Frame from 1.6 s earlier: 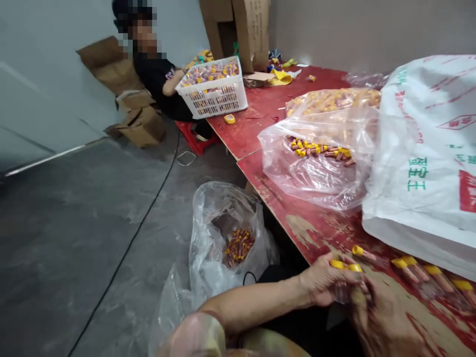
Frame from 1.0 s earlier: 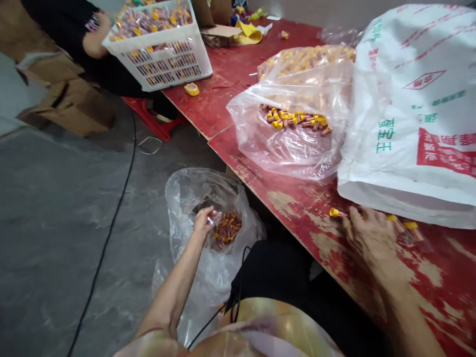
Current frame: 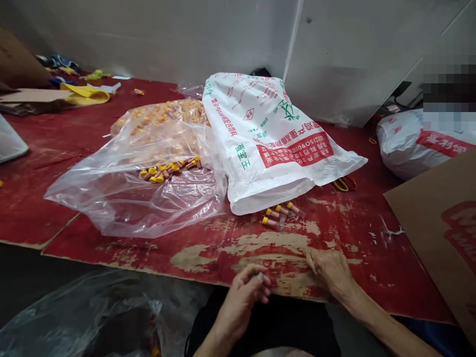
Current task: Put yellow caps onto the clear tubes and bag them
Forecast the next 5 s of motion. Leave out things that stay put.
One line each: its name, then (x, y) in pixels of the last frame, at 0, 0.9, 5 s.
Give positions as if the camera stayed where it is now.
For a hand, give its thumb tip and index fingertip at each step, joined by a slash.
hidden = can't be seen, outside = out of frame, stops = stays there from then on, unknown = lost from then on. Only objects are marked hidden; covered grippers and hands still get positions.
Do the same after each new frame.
clear tube with yellow cap: (261, 282) (252, 275) (301, 261)
clear tube with yellow cap: (272, 223) (289, 247) (311, 268)
left hand: (266, 273)/(265, 272) (252, 262)/(255, 256) (303, 256)/(303, 251)
right hand: (309, 253)/(314, 267) (289, 246)/(290, 251) (356, 278)/(361, 267)

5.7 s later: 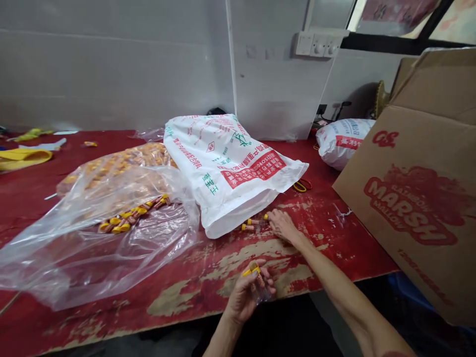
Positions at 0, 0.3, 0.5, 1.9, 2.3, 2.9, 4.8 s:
clear tube with yellow cap: (269, 217) (289, 253) (289, 253) hidden hidden hidden hidden
right hand: (273, 222)/(270, 220) (289, 246)/(293, 250) (289, 249)/(290, 253) unknown

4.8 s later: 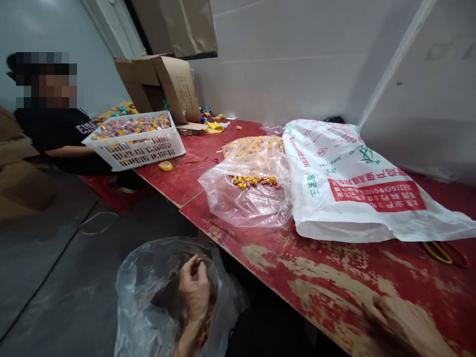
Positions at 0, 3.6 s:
left hand: (203, 264)/(200, 258) (269, 212)/(272, 206)
right hand: (366, 302)/(376, 320) (328, 276)/(317, 268)

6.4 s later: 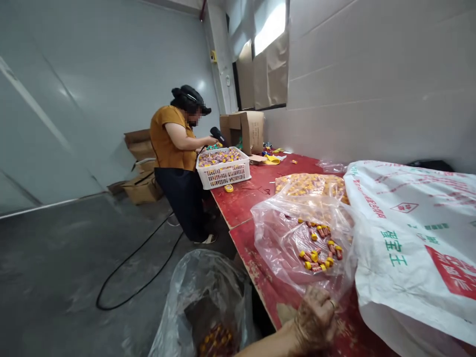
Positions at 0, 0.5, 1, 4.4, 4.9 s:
left hand: (335, 320)/(336, 317) (316, 287)/(323, 283) unknown

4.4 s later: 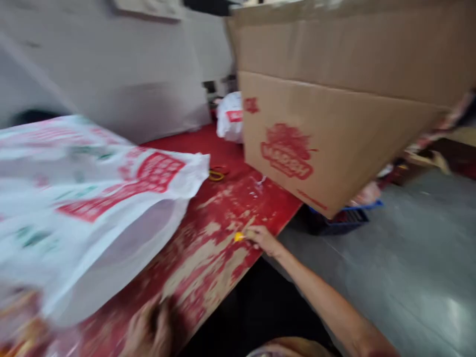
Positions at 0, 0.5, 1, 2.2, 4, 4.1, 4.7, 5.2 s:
clear tube with yellow cap: (243, 237) (216, 263) (216, 271) hidden (147, 279) stops
left hand: (163, 307)/(161, 299) (151, 318)/(155, 306) (144, 331)/(148, 314) outside outside outside unknown
right hand: (240, 232)/(239, 238) (222, 251)/(233, 256) (221, 260)/(229, 259) (131, 350)/(128, 350) unknown

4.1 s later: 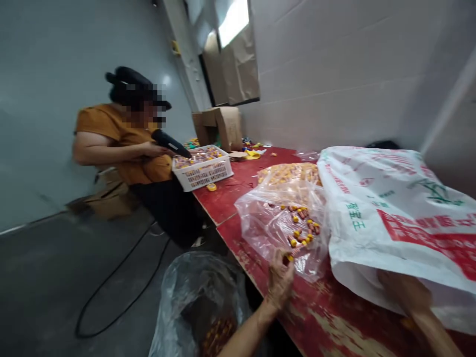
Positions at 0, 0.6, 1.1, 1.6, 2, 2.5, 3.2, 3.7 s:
clear tube with yellow cap: hidden hidden outside outside (407, 337) (410, 336) stops
clear tube with yellow cap: hidden hidden hidden hidden hidden hidden (367, 336) (371, 348)

